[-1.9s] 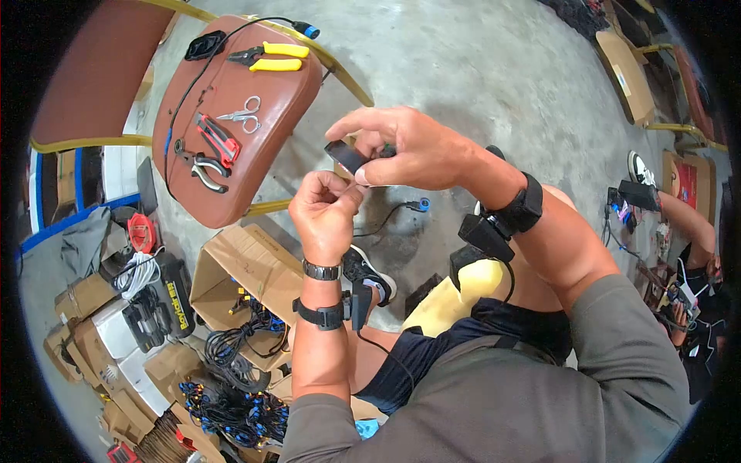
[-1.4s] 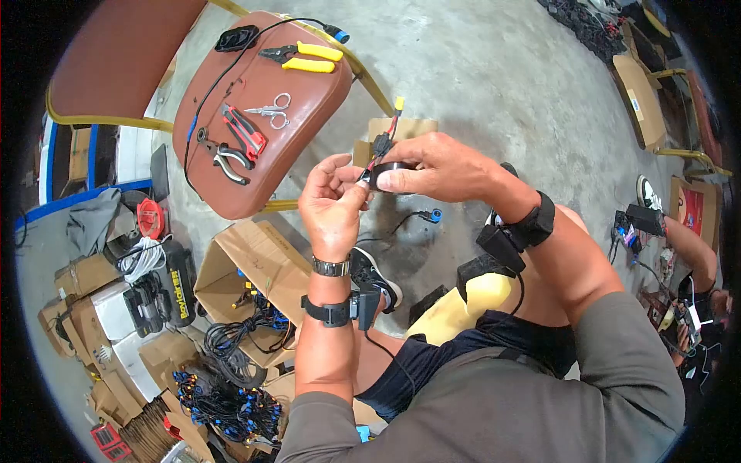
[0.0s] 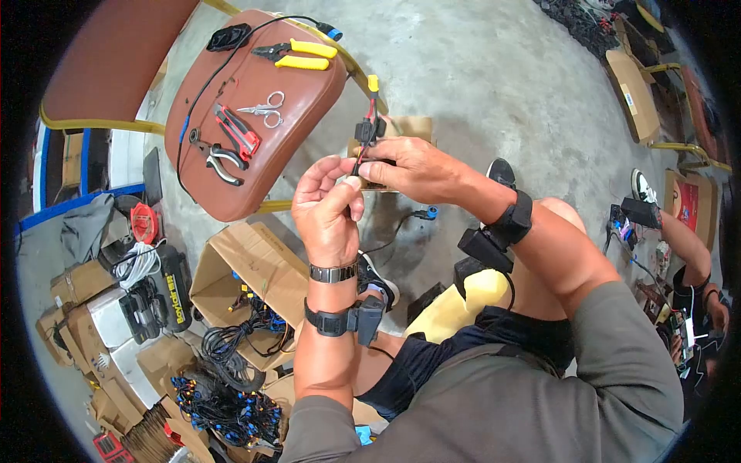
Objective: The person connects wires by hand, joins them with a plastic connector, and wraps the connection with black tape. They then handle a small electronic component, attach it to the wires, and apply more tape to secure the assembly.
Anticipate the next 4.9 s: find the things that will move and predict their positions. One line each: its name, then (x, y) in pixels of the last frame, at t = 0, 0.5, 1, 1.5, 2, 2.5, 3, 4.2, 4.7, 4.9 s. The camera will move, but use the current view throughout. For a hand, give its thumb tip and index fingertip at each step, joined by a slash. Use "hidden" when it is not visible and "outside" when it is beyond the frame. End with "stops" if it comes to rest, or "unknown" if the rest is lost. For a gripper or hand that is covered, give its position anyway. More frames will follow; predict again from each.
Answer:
black electrical tape roll: (380, 166) (379, 170) (379, 174) (378, 178) (378, 176) (378, 177) (396, 205) (401, 194) (397, 189) (396, 188)
wire harness with fuse holder and yellow connector: (360, 157) (375, 198) (416, 224) (391, 207) (393, 208) (373, 197) (365, 182) (376, 191) (417, 217) (423, 217)
left hand: (353, 180)/(339, 157) (372, 202)/(370, 193) (410, 237)/(417, 227) (384, 218)/(377, 213) (388, 220)/(385, 219) (373, 203)/(369, 188) (356, 197)/(347, 178) (376, 205)/(362, 188) (413, 227)/(415, 215) (418, 227)/(422, 218)
right hand: (368, 170)/(361, 163) (391, 180)/(391, 176) (393, 205)/(384, 201) (388, 183)/(373, 169) (382, 171)/(368, 155) (398, 183)/(371, 149) (386, 197)/(381, 184) (392, 199)/(402, 188) (407, 193)/(405, 186) (398, 202)/(397, 198)

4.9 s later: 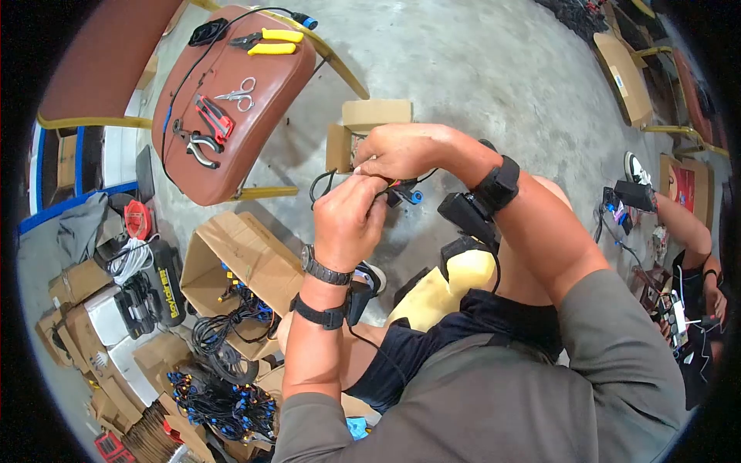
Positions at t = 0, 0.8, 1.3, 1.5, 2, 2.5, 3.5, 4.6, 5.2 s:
black electrical tape roll: (357, 157) (347, 148) (341, 156) (359, 169) (361, 171) hidden hidden (354, 143) (342, 149)
wire harness with fuse holder and yellow connector: (388, 188) (369, 179) (332, 174) (333, 155) (339, 159) (333, 158) (394, 188) (367, 177) (335, 172)
left hand: (381, 196)/(382, 185) (365, 190)/(350, 186) (331, 175)/(313, 143) (324, 171)/(304, 143) (336, 173)/(316, 148) (329, 174)/(309, 153) (386, 198)/(387, 189) (363, 186)/(358, 184) (332, 170)/(325, 146)
right hand: (363, 174)/(364, 172) (354, 160)/(340, 136) (354, 166)/(338, 136) (349, 165)/(350, 156) (349, 160)/(356, 163) (340, 162)/(350, 162) (367, 174)/(372, 172) (354, 154)/(347, 134) (358, 164)/(334, 125)

